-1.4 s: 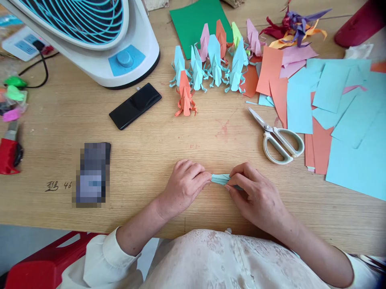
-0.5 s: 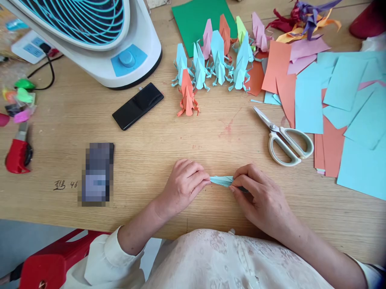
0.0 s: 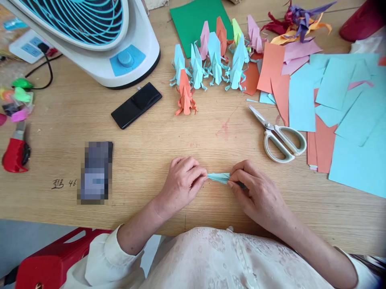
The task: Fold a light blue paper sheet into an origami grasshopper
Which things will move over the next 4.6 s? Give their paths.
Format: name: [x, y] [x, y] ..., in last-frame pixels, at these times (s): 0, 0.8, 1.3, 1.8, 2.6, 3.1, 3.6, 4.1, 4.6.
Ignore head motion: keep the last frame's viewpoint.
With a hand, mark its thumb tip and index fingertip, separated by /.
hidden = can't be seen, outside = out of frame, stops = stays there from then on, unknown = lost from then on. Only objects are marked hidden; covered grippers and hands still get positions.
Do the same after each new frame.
left hand: [206, 176]/[205, 179] [213, 179]/[211, 181] [216, 181]/[214, 183] [223, 181]/[217, 182] [218, 180]/[214, 182] [217, 180]/[212, 181] [212, 179]/[211, 181] [207, 180]/[206, 182] [203, 179]/[203, 181]
right hand: [232, 181]/[231, 188] [231, 182]/[230, 184] [231, 182]/[231, 184] [235, 183]/[232, 188] [236, 182]/[232, 185] [238, 187]/[230, 187] [239, 193]/[227, 186] stops

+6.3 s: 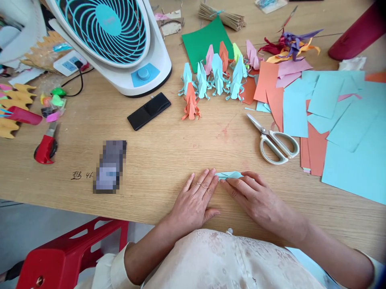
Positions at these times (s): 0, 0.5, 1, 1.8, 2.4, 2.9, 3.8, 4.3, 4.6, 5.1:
folded light blue origami paper: [224, 175] [226, 175] [227, 176] [224, 175] [229, 177] [230, 181] stops
left hand: [222, 212]/[218, 178] [223, 213]/[219, 178] [224, 215]/[220, 179] [226, 216]/[224, 182] [234, 225]/[227, 180] [227, 222]/[231, 178] [228, 220]/[229, 178] [230, 220]/[229, 178] [231, 218]/[229, 178] [235, 218]/[229, 175]
right hand: [241, 194]/[222, 185] [240, 196]/[225, 187] [241, 196]/[227, 187] [246, 190]/[226, 182] [251, 187]/[234, 176] [250, 194]/[234, 182] [255, 207]/[239, 196] [244, 193]/[232, 181] [248, 193]/[235, 180] [231, 185]/[230, 179]

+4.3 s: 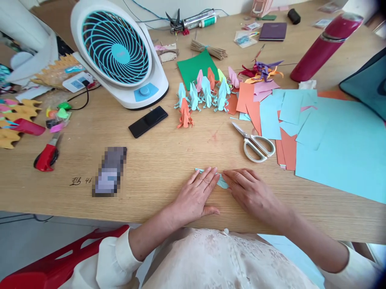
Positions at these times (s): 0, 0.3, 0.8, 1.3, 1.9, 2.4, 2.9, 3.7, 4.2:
folded light blue origami paper: [220, 180] [219, 178] [220, 178] [218, 185] [223, 171] [224, 147] [216, 151] [217, 160] [217, 150]
left hand: [222, 215]/[219, 177] [222, 213]/[219, 177] [225, 212]/[218, 173] [210, 190]/[217, 180] [218, 176]/[214, 179] [225, 153]/[217, 156] [222, 156]/[212, 160] [222, 164]/[210, 166] [218, 156]/[213, 159]
right hand: [232, 188]/[222, 178] [236, 188]/[224, 178] [221, 182]/[220, 177] [220, 187]/[218, 185] [219, 175]/[222, 175] [218, 154]/[219, 155] [216, 154]/[220, 156] [238, 133]/[225, 142] [212, 156]/[217, 159]

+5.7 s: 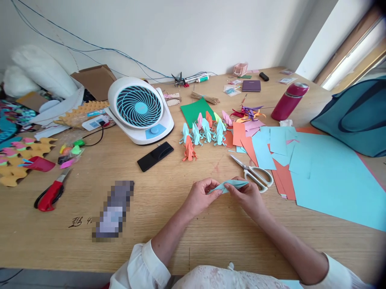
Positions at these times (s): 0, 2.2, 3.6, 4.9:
folded light blue origami paper: [229, 185] [232, 208] [227, 213] [227, 213]
left hand: [225, 191]/[222, 191] [228, 211]/[225, 209] [224, 219]/[226, 218] [224, 218]/[226, 220]
right hand: [223, 185]/[229, 191] [261, 222]/[255, 211] [240, 227]/[236, 226] [245, 226]/[242, 228]

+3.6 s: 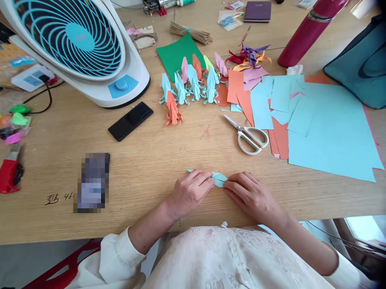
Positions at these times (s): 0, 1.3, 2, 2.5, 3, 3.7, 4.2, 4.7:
left hand: [212, 184]/[215, 183] [213, 183]/[214, 184] [215, 182]/[215, 183] [215, 182]/[215, 184] [215, 181]/[216, 183] [214, 180]/[215, 183] [216, 181]/[223, 180] [218, 181]/[223, 182]
right hand: [229, 190]/[225, 189] [234, 188]/[231, 190] [237, 188]/[237, 187] [237, 186]/[235, 188] [233, 183]/[235, 187] [231, 183]/[236, 188] [237, 184]/[235, 187] [246, 201]/[231, 190]

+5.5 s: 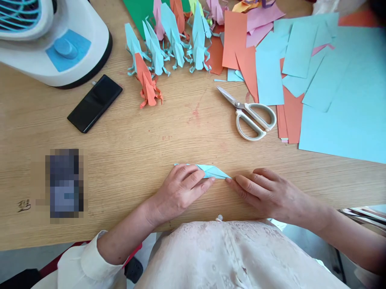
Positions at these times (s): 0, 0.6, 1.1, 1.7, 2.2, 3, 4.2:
left hand: [204, 185]/[215, 181] [202, 186]/[215, 181] [201, 187]/[214, 181] [194, 193]/[205, 182] [194, 194]/[204, 183] [192, 192]/[205, 184] [195, 192]/[208, 181]
right hand: [247, 187]/[227, 186] [252, 189]/[233, 190] [243, 186]/[227, 183] [233, 187]/[221, 186] [231, 188]/[223, 187] [228, 188]/[216, 185] [243, 191]/[223, 189]

